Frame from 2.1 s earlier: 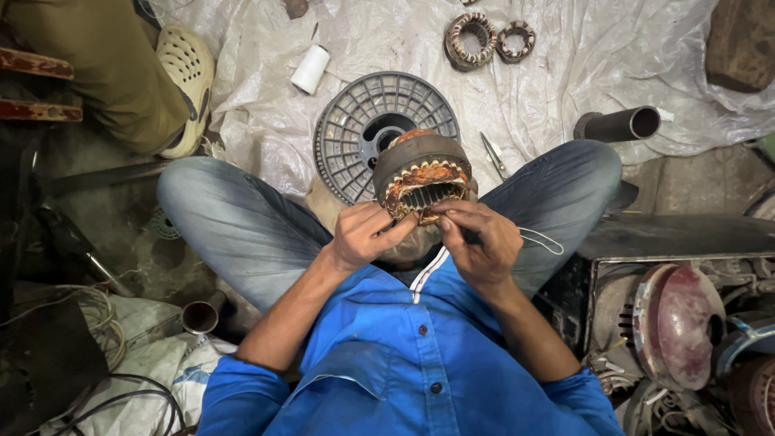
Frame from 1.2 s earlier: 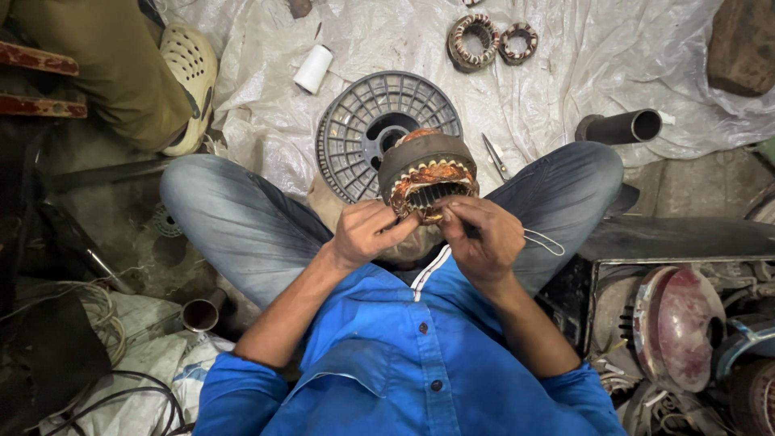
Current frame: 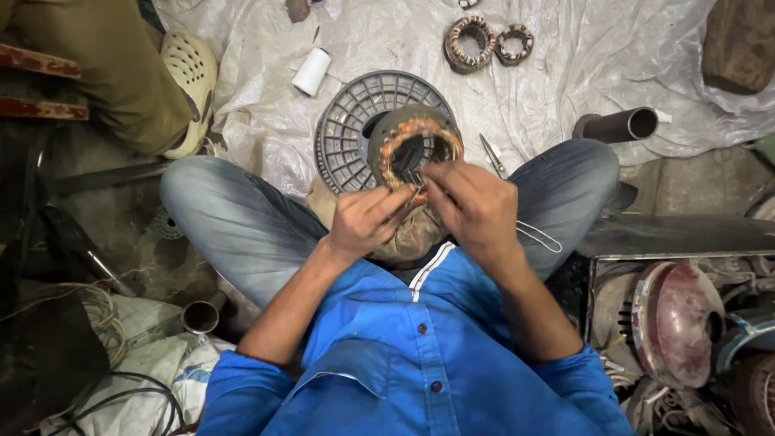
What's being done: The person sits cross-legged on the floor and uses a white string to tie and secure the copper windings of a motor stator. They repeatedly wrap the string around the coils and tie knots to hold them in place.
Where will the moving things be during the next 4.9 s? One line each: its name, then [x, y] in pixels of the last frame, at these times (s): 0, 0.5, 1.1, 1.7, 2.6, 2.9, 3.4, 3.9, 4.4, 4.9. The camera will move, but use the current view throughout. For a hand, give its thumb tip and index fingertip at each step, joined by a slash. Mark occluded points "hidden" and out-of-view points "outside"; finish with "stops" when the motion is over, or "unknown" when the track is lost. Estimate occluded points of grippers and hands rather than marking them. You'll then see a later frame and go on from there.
white string: [535, 235] [540, 236] [447, 239] [489, 230] [424, 213] [435, 226] [462, 223] [406, 222] [503, 179] [435, 193]
left hand: [409, 205]/[411, 183] [418, 217]/[420, 207] [440, 268]/[443, 260] [434, 255]/[437, 247] [427, 269]/[430, 259] [430, 267]/[440, 243] [411, 294]/[437, 259] [393, 232]/[420, 229] [387, 234]/[402, 194] [378, 229]/[403, 208]
right hand: [426, 180]/[428, 168] [441, 198]/[441, 187] [464, 226]/[451, 214] [516, 189]/[523, 184] [443, 199]/[438, 187] [448, 201]/[442, 195] [572, 183]/[567, 183] [496, 187]/[521, 161] [608, 184]/[611, 187] [485, 202]/[499, 175]

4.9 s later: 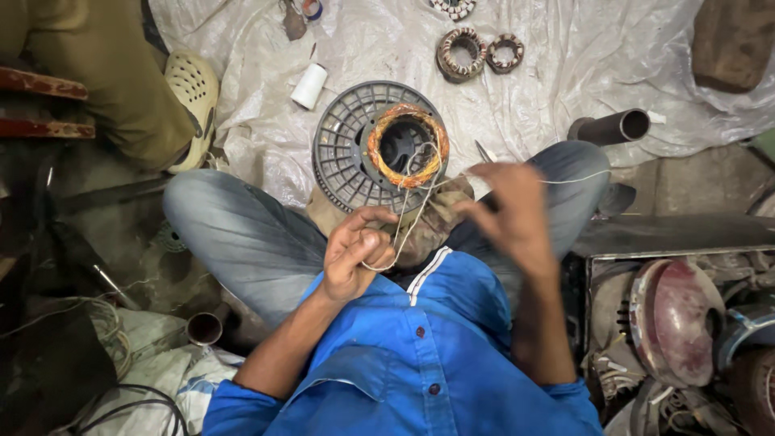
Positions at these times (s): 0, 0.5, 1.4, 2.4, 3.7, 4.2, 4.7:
white string: [424, 200] [429, 191] [503, 186] [483, 193] [515, 197] stops
left hand: [369, 237]/[393, 216] [356, 237]/[384, 218] [364, 225]/[390, 224] [377, 138]/[383, 101] [388, 205]/[390, 188] [398, 198]/[395, 185] [395, 201]/[399, 185]
right hand: [477, 207]/[489, 180] [547, 178]/[552, 169] [421, 237]/[413, 218] [427, 219]/[431, 212] [408, 181]/[410, 172] [410, 155]/[420, 153] [408, 175]/[418, 172]

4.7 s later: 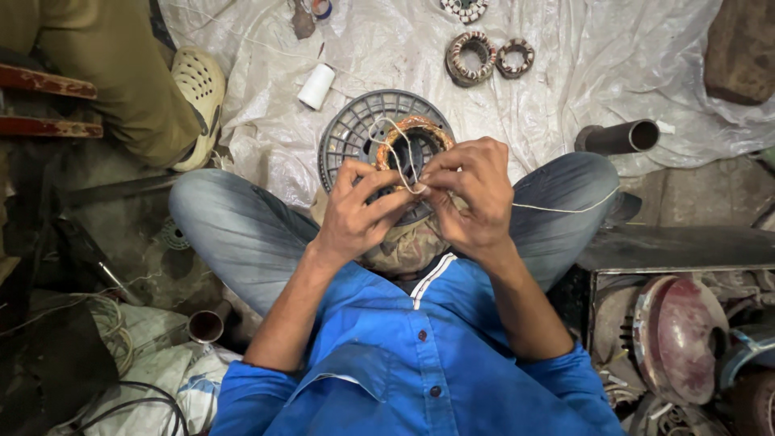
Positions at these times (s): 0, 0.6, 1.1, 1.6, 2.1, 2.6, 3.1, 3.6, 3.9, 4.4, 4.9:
white string: [528, 207] [523, 204] [521, 204] [528, 232] [558, 192] [512, 223] [511, 214] [509, 221] [513, 218] [490, 236] [510, 225]
left hand: [406, 207]/[411, 191] [415, 209]/[416, 184] [417, 205]/[415, 183] [415, 203]/[411, 183] [404, 214]/[407, 193] [412, 220]/[408, 194] [419, 220]/[416, 193] [414, 219]/[414, 191] [416, 228]/[427, 211] [423, 266]/[420, 254] [418, 277]/[413, 226]
right hand: [420, 182]/[432, 179] [422, 166]/[425, 153] [421, 221]/[433, 210] [651, 245]/[650, 223] [408, 240]/[412, 232] [408, 283]/[406, 270] [436, 257]/[425, 267] [399, 289]/[406, 284] [431, 292]/[434, 285] [531, 219]/[530, 206] [460, 291]/[454, 245]

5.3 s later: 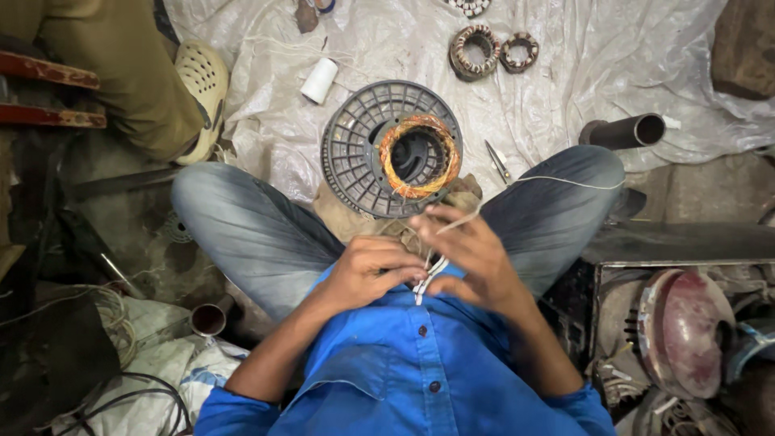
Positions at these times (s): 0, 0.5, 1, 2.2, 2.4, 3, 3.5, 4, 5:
large copper-wound motor stator: [418, 157] [418, 157] [418, 157] [418, 157] [418, 157] [415, 160] [415, 179] stops
white string: [484, 202] [533, 187] [481, 230] [424, 219] [428, 216] [408, 223] [395, 238] stops
left hand: [412, 275]/[417, 262] [380, 262]/[375, 237] [383, 281]/[372, 279] [418, 236]/[414, 223] [407, 230]/[403, 221] [411, 216]/[396, 174] [393, 217]/[395, 205] stops
right hand: [432, 277]/[433, 222] [518, 245]/[520, 186] [590, 193]/[583, 171] [447, 217]/[460, 211] [457, 215]/[467, 208] [466, 198]/[473, 192] [441, 207]/[453, 205] [436, 205]/[446, 202] [437, 213]/[449, 213]

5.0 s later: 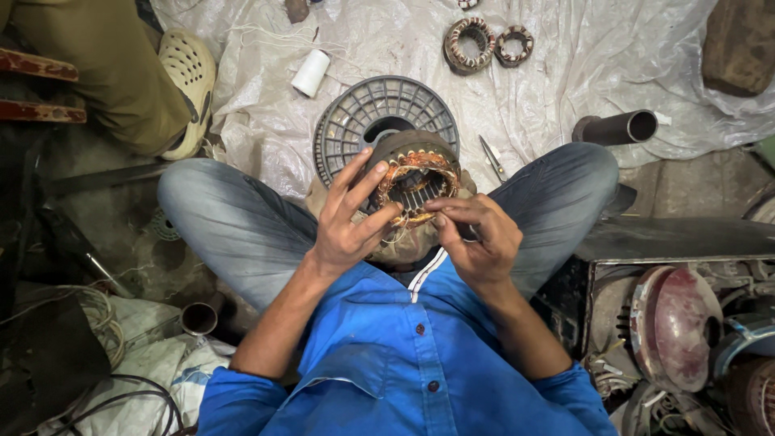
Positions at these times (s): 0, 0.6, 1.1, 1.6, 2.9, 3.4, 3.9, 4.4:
white string: [394, 237] [393, 238] [393, 237] [394, 237] [393, 242] [418, 219] [388, 250] [468, 222]
left hand: [395, 212]/[397, 204] [398, 216]/[397, 206] [396, 213]/[396, 205] [397, 213]/[397, 206] [411, 214]/[396, 180] [406, 238]/[403, 230] [432, 292]/[433, 281] [414, 248]/[429, 248]
right hand: [437, 213]/[450, 212] [439, 212]/[453, 211] [442, 212]/[456, 213] [443, 212]/[457, 214] [419, 191]/[416, 178] [440, 198]/[448, 178] [439, 309]/[433, 291] [577, 233]/[578, 227]

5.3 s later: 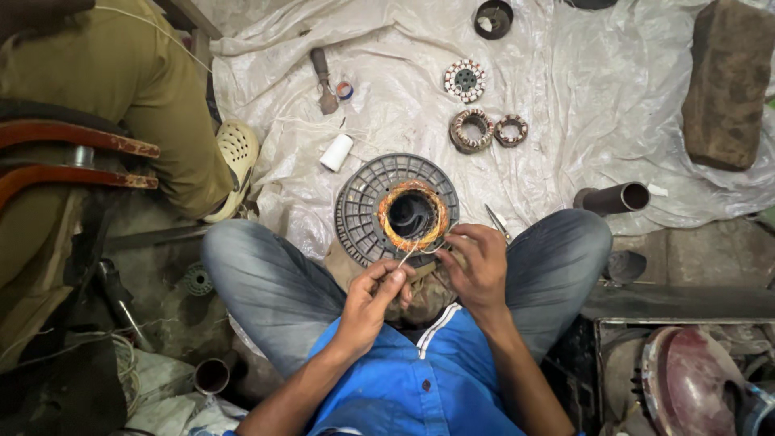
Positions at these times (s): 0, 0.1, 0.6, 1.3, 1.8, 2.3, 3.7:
white string: [421, 251] [419, 252] [519, 247] [523, 242] [532, 247] [522, 281] [548, 269]
left hand: [399, 274]/[413, 277] [398, 273]/[412, 276] [398, 274]/[413, 272] [404, 277]/[419, 276] [412, 280]/[427, 275] [413, 278]/[410, 258] [413, 260]/[406, 222]
right hand: [434, 245]/[447, 232] [429, 246]/[438, 237] [665, 241]/[672, 243] [503, 250]/[507, 253] [437, 261]/[449, 236] [444, 354]/[441, 346] [445, 302]/[434, 297]

